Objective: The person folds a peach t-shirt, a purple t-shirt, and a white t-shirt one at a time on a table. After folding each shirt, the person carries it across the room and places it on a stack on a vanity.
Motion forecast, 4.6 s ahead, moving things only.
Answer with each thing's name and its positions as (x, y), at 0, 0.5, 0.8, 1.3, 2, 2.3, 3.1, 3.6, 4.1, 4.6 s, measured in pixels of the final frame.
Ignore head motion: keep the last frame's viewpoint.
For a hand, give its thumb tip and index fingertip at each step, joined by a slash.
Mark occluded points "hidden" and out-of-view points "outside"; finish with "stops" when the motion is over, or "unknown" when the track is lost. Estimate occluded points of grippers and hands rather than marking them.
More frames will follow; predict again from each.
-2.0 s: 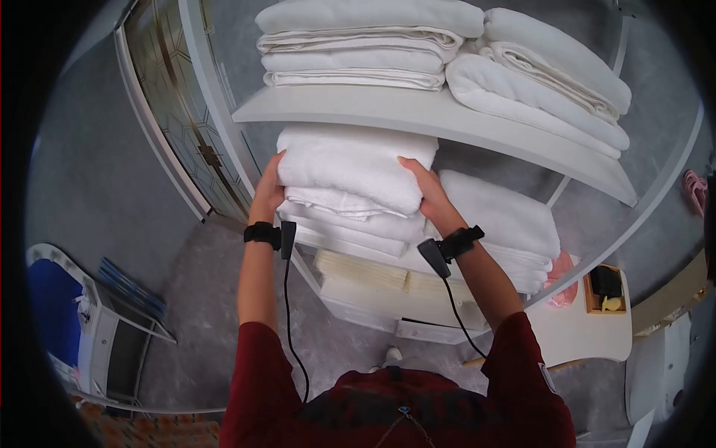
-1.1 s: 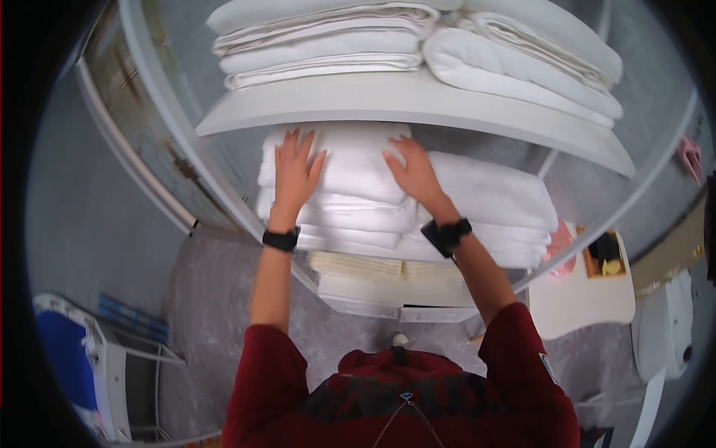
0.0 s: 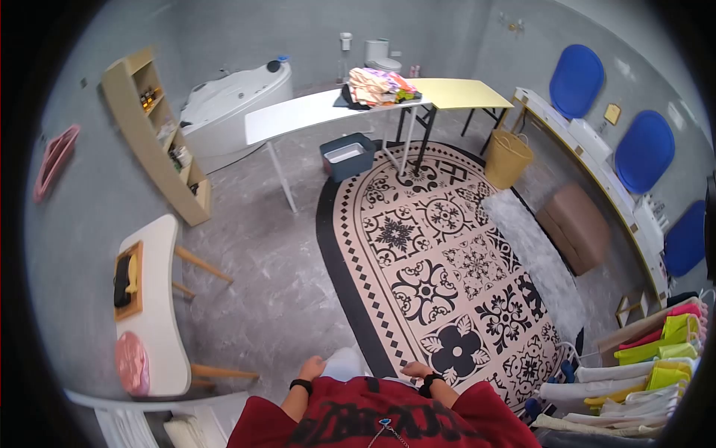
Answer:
peach t-shirt: (367, 82) (367, 82) (367, 82) (367, 82) (373, 55) (412, 49) (444, 77) (461, 64) (452, 74) (446, 75)
left hand: (325, 362)/(322, 361) (349, 251)/(344, 257) (376, 200)/(373, 205) (389, 94)/(386, 81) (377, 45)/(375, 44) (420, 36)/(419, 35) (435, 66)/(435, 67) (459, 60)/(458, 56) (447, 60)/(448, 62) (449, 51)/(449, 51)
right hand: (399, 372)/(405, 374) (421, 252)/(420, 255) (426, 212)/(427, 216) (407, 96)/(407, 97) (398, 68)/(393, 68) (424, 55)/(420, 51) (456, 69)/(456, 72) (459, 53)/(455, 52) (463, 60)/(460, 61) (448, 85)/(446, 87)

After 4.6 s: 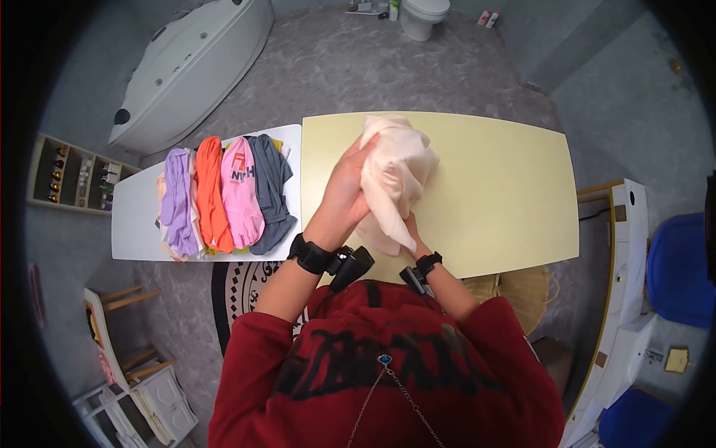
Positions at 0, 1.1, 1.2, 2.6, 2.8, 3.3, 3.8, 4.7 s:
peach t-shirt: (394, 179) (384, 195) (388, 192) (396, 173) (392, 174) (392, 185) (390, 189) (399, 203)
left hand: (376, 139)/(391, 127) (309, 149)/(302, 150) (319, 138)/(310, 137) (326, 199)/(317, 202) (348, 204)/(340, 204) (351, 223)/(337, 214) (334, 228)/(328, 232) (327, 279)/(317, 265)
right hand: (384, 214)/(390, 202) (476, 174)/(477, 167) (482, 173)/(483, 164) (449, 198)/(449, 192) (435, 225)/(447, 199) (447, 234)/(446, 225) (450, 244)/(449, 231) (474, 286)/(475, 278)

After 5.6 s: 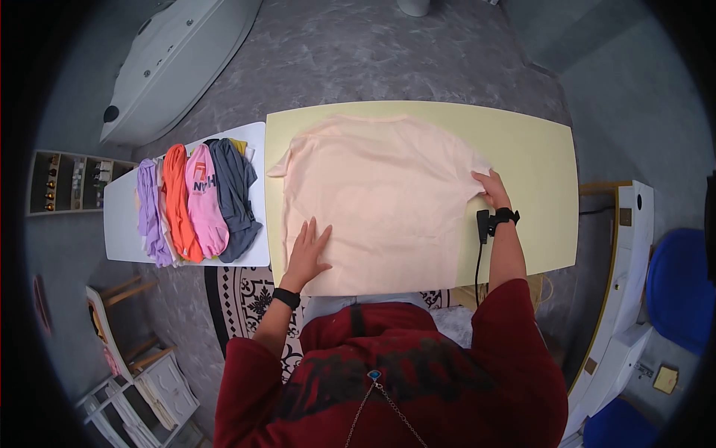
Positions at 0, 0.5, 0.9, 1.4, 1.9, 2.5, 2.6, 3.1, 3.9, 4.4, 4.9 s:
peach t-shirt: (375, 202) (376, 200) (364, 201) (360, 199) (356, 197) (357, 194) (362, 193) (382, 196) (382, 201) (387, 207) (387, 206)
right hand: (473, 171)/(474, 167) (492, 176)/(505, 167) (413, 172)/(422, 155) unknown

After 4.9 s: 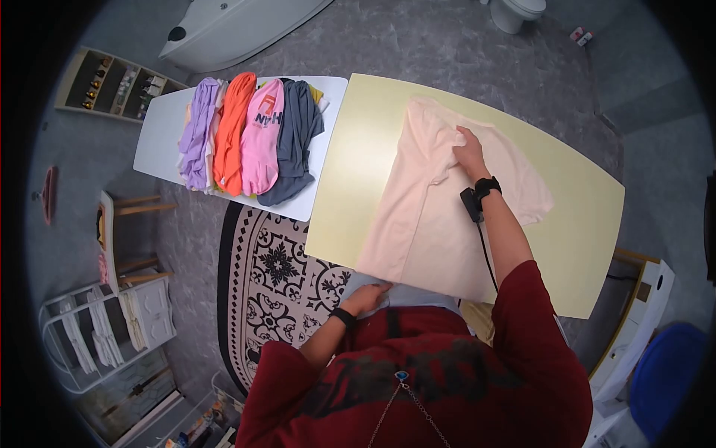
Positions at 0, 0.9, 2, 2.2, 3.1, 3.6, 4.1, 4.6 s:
peach t-shirt: (447, 202) (445, 199) (449, 198) (447, 199) (442, 198) (436, 198) stops
left hand: (383, 297)/(389, 284) (357, 300)/(357, 291) (413, 99)/(413, 92) (424, 111)/(424, 96) (469, 171)/(470, 156) (453, 150)/(452, 151) (449, 142)/(441, 134) (459, 164)/(471, 137)
right hand: (455, 148)/(457, 127) (455, 159)/(474, 147) (455, 179)/(456, 187) (491, 173)/(500, 172) (495, 146)/(506, 151) (479, 158)/(489, 158) (461, 179)/(469, 172) (448, 196)/(446, 185)

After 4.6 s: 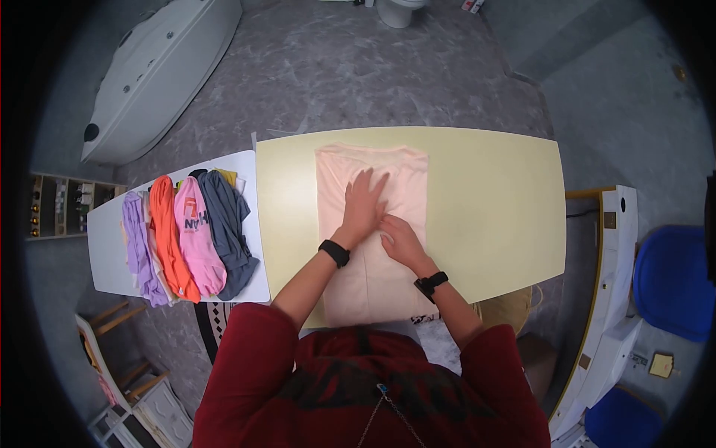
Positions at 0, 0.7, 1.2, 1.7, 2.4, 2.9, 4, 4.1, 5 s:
peach t-shirt: (373, 230) (359, 224) (362, 226) (362, 233) (362, 234) (363, 241) (364, 279) (362, 267) (361, 251)
left hand: (383, 203)/(386, 174) (359, 203)/(362, 171) (399, 307)/(407, 291) (413, 319)/(414, 312) (399, 332)/(395, 323) (354, 334)/(345, 323) (338, 345)/(344, 342) (323, 312)/(333, 306) (318, 281)/(311, 271)
right hand: (384, 237)/(378, 227) (426, 299)/(434, 296) (419, 333)/(418, 320) (415, 342)/(410, 332) (422, 331)/(426, 311) (414, 323)/(410, 317) (427, 331)/(422, 322) (421, 301)/(411, 295) (405, 256)/(410, 246)

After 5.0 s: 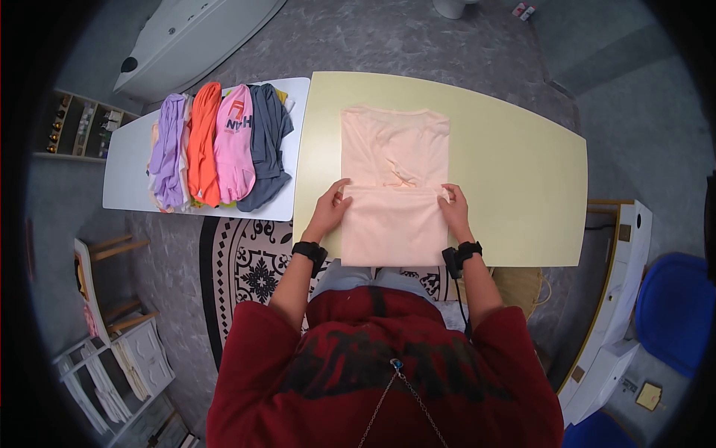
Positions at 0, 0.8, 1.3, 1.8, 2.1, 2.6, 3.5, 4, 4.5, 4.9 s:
peach t-shirt: (395, 187) (395, 186) (395, 169) (396, 193) (396, 196) (409, 203) (417, 240) (450, 390) outside outside
left hand: (350, 201)/(345, 190) (343, 163)/(328, 149) (357, 116)/(355, 111) (340, 231)/(349, 223) (344, 211)/(362, 194) (388, 242)/(387, 195) (405, 237)/(406, 227) (465, 385)/(463, 381) outside outside
right hand: (439, 196)/(445, 188) (449, 163)/(460, 155) (431, 117)/(432, 117) (455, 234)/(452, 226) (453, 201)/(448, 189) (420, 160)/(422, 137) (440, 286)/(442, 277) (445, 420)/(446, 412) outside outside

